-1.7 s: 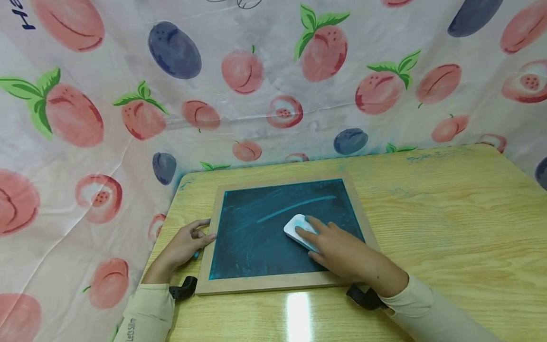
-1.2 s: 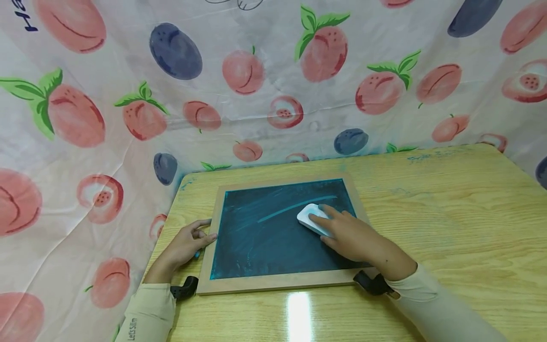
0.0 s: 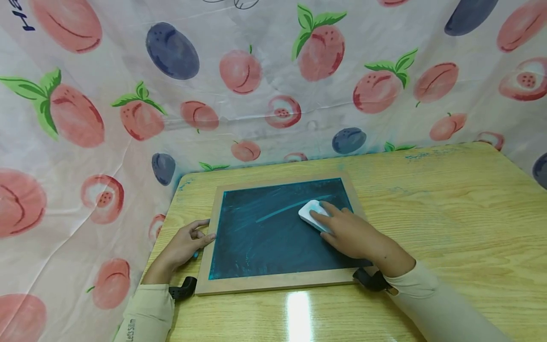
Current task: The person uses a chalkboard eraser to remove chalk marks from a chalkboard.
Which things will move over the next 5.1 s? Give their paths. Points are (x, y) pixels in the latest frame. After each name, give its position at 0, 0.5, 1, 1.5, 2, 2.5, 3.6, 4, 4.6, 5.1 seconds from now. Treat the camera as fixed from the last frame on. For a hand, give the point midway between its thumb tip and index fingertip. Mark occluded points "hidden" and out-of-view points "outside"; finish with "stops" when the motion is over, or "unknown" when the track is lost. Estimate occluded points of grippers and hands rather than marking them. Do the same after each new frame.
white chalkboard eraser: (316, 216) (315, 216) (341, 200) (340, 198) (311, 214) (320, 206) (310, 204) (279, 222) (329, 197) (326, 198)
right hand: (317, 223) (317, 223) (339, 204) (339, 202) (313, 220) (322, 212) (310, 211) (281, 229) (327, 202) (324, 202)

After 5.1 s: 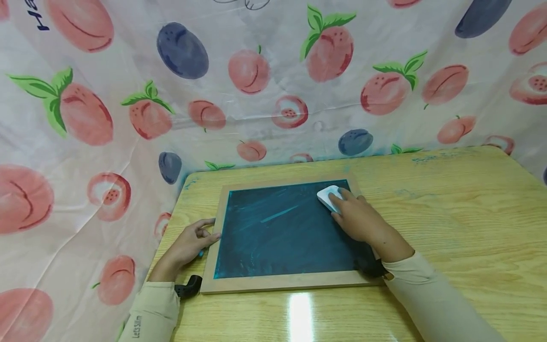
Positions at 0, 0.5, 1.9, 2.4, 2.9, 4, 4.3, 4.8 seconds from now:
white chalkboard eraser: (332, 199) (279, 222) (308, 204) (254, 237) (297, 212) (285, 242) (293, 236) (341, 204)
right hand: (330, 204) (279, 230) (306, 209) (254, 244) (297, 219) (287, 252) (296, 246) (341, 210)

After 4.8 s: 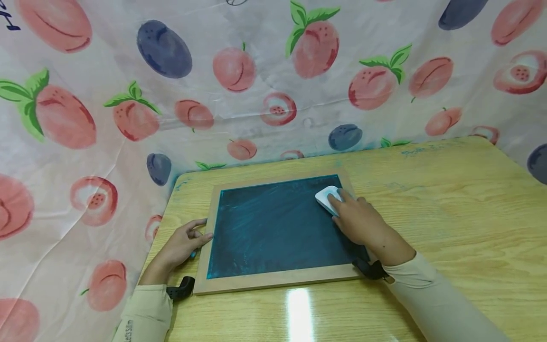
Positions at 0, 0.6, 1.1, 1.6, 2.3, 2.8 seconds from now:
white chalkboard eraser: (331, 200) (295, 227) (284, 243) (305, 227) (339, 210) (362, 194)
right hand: (331, 207) (296, 238) (288, 252) (309, 235) (341, 214) (362, 199)

